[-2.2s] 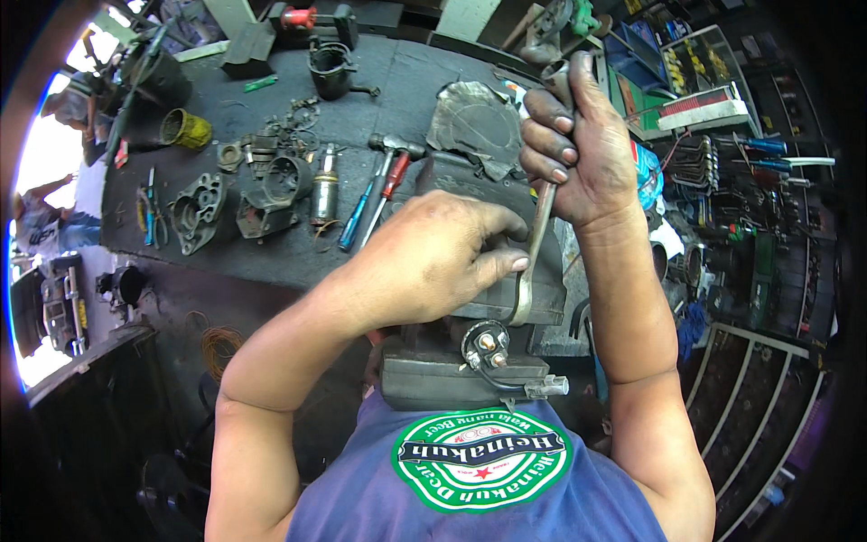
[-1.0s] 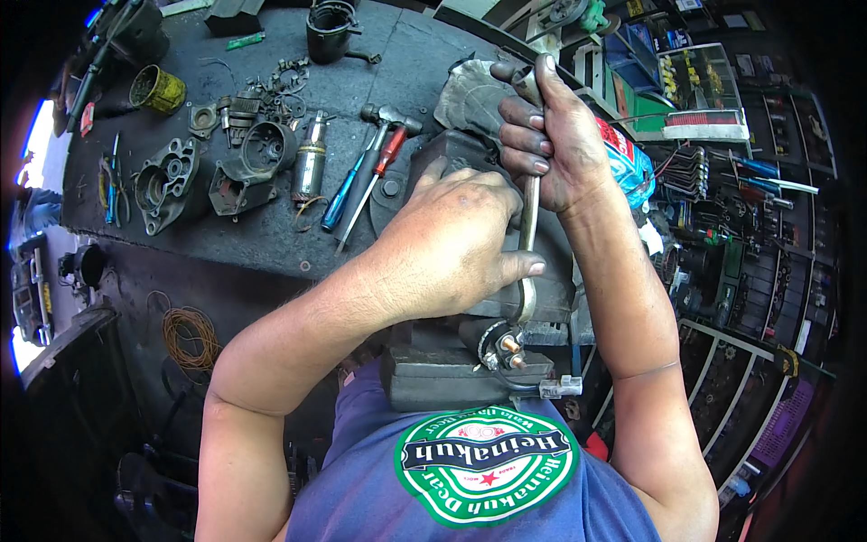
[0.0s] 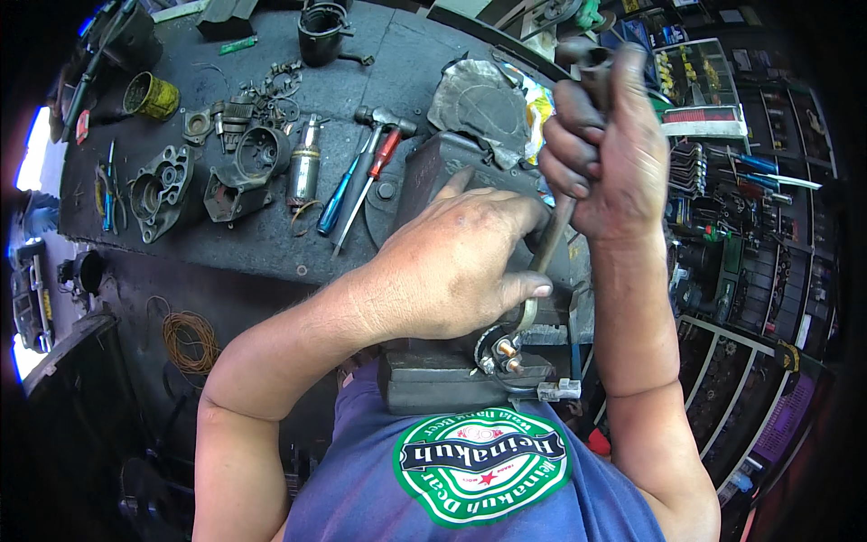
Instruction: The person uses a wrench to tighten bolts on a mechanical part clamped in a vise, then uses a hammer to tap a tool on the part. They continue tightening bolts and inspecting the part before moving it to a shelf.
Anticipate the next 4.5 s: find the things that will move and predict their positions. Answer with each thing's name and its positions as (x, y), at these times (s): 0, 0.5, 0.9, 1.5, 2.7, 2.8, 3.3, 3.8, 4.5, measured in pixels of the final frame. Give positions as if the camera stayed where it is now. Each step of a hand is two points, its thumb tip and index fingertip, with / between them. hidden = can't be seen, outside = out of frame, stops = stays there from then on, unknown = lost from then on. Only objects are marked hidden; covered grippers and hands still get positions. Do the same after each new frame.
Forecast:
curved metal pry bar with socket end: (561, 217) (522, 202) (534, 205) (559, 231) (531, 194) (551, 181) (567, 213) (560, 211) (471, 208)
left hand: (537, 291)/(526, 230) (513, 274)/(498, 221) (519, 285)/(499, 228) (523, 303)/(514, 238) (520, 276)/(504, 215) (522, 255)/(511, 194) (521, 290)/(519, 238) (519, 295)/(519, 240) (495, 281)/(468, 214)
right hand: (645, 54)/(561, 47) (540, 38)/(485, 68) (560, 19)/(483, 48) (666, 27)/(532, 8) (565, 11)/(511, 46) (585, 10)/(539, 43) (650, 55)/(577, 73) (627, 32)/(545, 45) (408, 21)/(372, 81)

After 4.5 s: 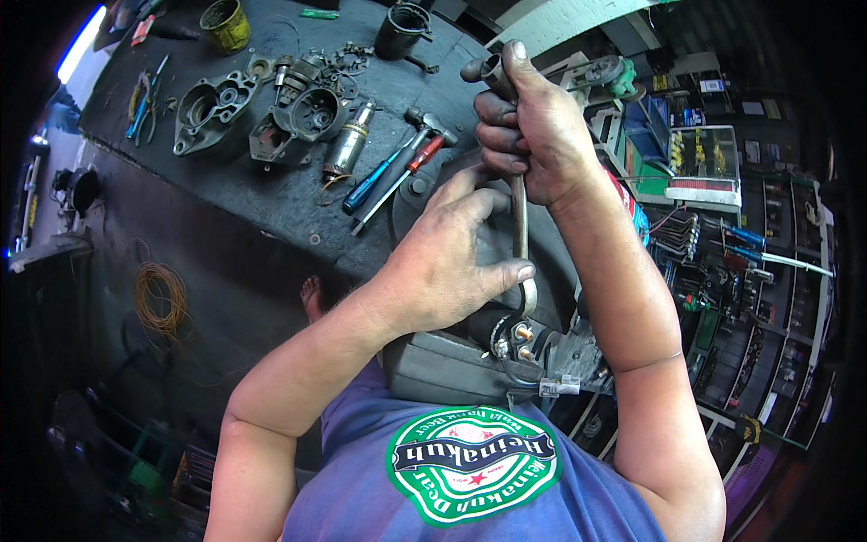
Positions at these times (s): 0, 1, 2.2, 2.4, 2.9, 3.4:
curved metal pry bar with socket end: (519, 201) (520, 203) (545, 202) (545, 203) (500, 196) (505, 201)
left hand: (521, 272)/(508, 211) (529, 271)/(506, 223) (539, 280)/(525, 214) (534, 278)/(525, 217) (524, 280)/(500, 211) (523, 282)/(516, 194)
right hand: (515, 41)/(467, 76) (517, 47)/(468, 76) (582, 17)/(505, 54) (580, 18)/(506, 50) (476, 30)/(433, 76) (499, 6)/(456, 67)

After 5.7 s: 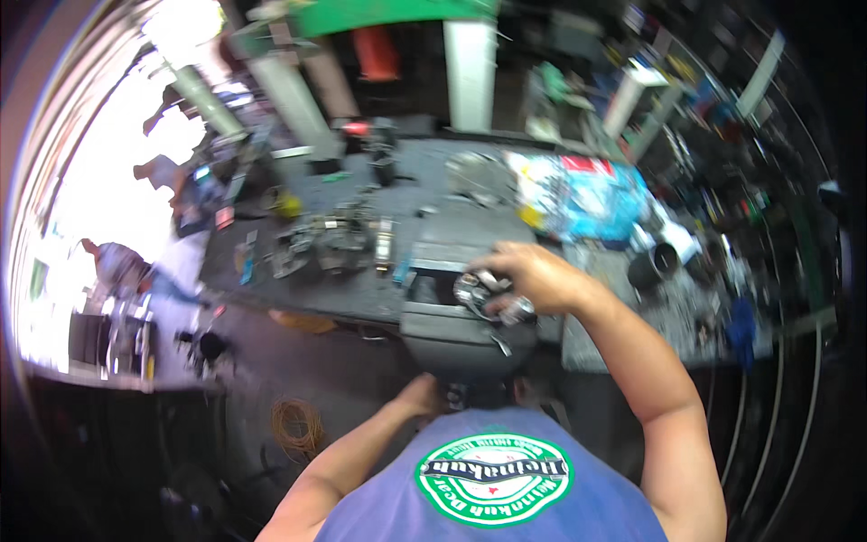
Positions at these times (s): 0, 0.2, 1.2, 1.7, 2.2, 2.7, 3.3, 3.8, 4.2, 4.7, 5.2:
long dark vise handle: (436, 397) (470, 389) (456, 392) (443, 393) hidden hidden hidden hidden hidden hidden hidden
left hand: (447, 406)/(447, 390) (491, 393)/(484, 378) (367, 401)/(368, 391) (450, 319)/(453, 294) (460, 301)/(470, 287) (463, 293)/(475, 282) (464, 299)/(477, 291) (460, 298)/(474, 293) (466, 303)/(473, 285) (473, 313)/(482, 281) (474, 315)/(483, 282)
right hand: (495, 316)/(473, 270) (490, 296)/(467, 259) (469, 288)/(481, 254) (489, 309)/(492, 266) (471, 308)/(490, 276) (468, 303)/(487, 266) (468, 304)/(493, 272) (468, 304)/(492, 272) (474, 306)/(497, 269) (479, 310)/(494, 262) (483, 307)/(498, 259)

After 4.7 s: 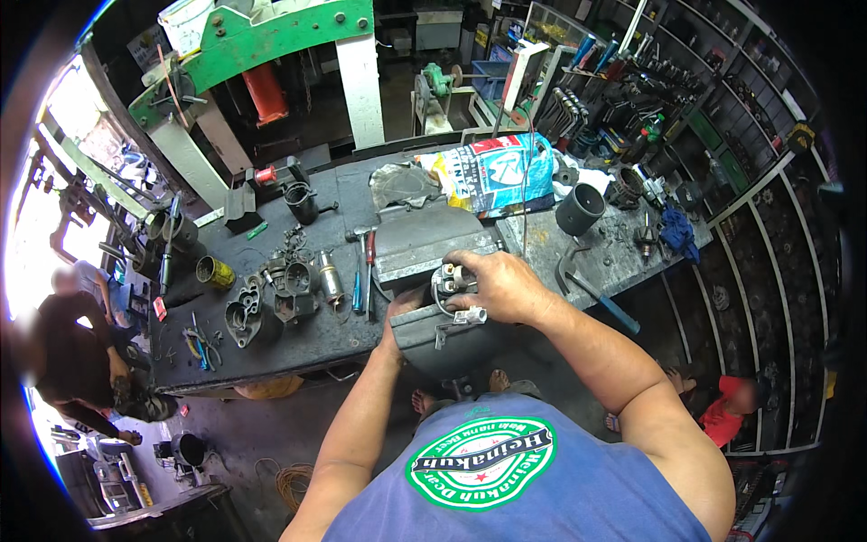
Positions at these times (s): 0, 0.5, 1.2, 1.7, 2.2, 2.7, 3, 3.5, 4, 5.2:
long dark vise handle: hidden hidden hidden hidden hidden hidden hidden hidden (432, 394) (462, 377)
left hand: (443, 314)/(439, 283) (445, 315)/(441, 283) (455, 318)/(448, 281) (454, 319)/(447, 281) (456, 317)/(448, 279) (457, 316)/(449, 276) (458, 318)/(449, 279) (454, 316)/(446, 281) (408, 371)/(398, 373) (500, 379)/(489, 365)
right hand: (455, 305)/(451, 258) (459, 301)/(455, 254) (469, 303)/(460, 260) (466, 306)/(461, 264) (466, 302)/(461, 262) (470, 299)/(464, 262) (462, 301)/(461, 265) (460, 305)/(466, 268) (452, 300)/(469, 266) (442, 294)/(445, 256)

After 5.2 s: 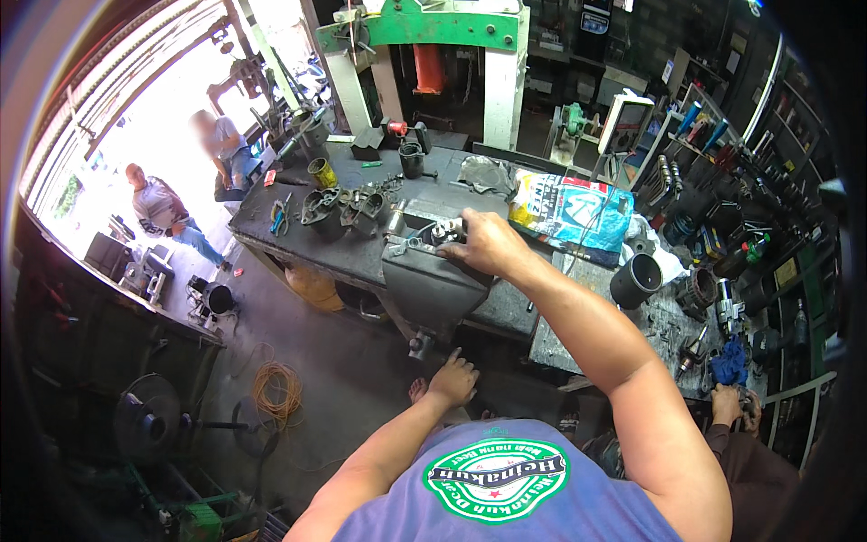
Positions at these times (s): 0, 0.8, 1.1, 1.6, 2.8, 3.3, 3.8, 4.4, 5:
curved metal pry bar with socket end: hidden (543, 278) (543, 278) (543, 278) (551, 220) (524, 227) (528, 251) (563, 250) (555, 252)
long dark vise handle: (442, 360) (398, 341) (349, 309) (373, 316) hidden hidden hidden hidden hidden
left hand: (475, 392)/(476, 374) (403, 332)/(396, 331) (270, 252)/(286, 261) (309, 260)/(320, 273) (416, 178)/(419, 176) (479, 198)/(487, 190) (486, 209)/(494, 209) (486, 215)/(497, 203) (491, 214)/(489, 212)
right hand: (444, 250)/(468, 228) (470, 254)/(490, 219) (468, 250)/(487, 217) (473, 254)/(488, 222) (534, 84)/(496, 108) (508, 110)/(494, 135) (526, 132)/(509, 153) (533, 108)/(518, 129) (524, 124)/(516, 148)

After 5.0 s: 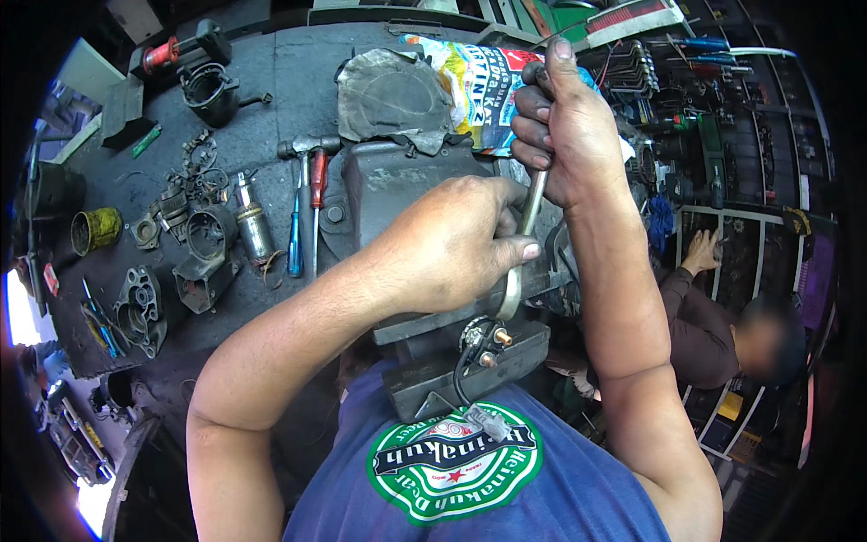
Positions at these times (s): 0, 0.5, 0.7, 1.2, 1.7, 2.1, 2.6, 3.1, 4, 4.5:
curved metal pry bar with socket end: (535, 194) (527, 195) (558, 203) (553, 200) (550, 190) (534, 180) (504, 184) (511, 182) (533, 188) (518, 185)
left hand: (524, 255)/(504, 234) (516, 258)/(499, 231) (530, 269)/(517, 236) (534, 270)/(524, 228) (530, 260)/(511, 229) (522, 252)/(508, 215) (494, 249)/(470, 224) (506, 257)/(478, 229) (512, 259)/(490, 227) (505, 264)/(484, 234)
right hand: (565, 38)/(529, 77) (564, 46)/(523, 83) (608, 39)/(551, 62) (608, 34)/(548, 68) (593, 33)/(532, 69) (547, 18)/(507, 66) (471, 36)/(449, 89) (476, 29)/(456, 81) (530, 26)/(487, 78) (498, 24)/(464, 82)

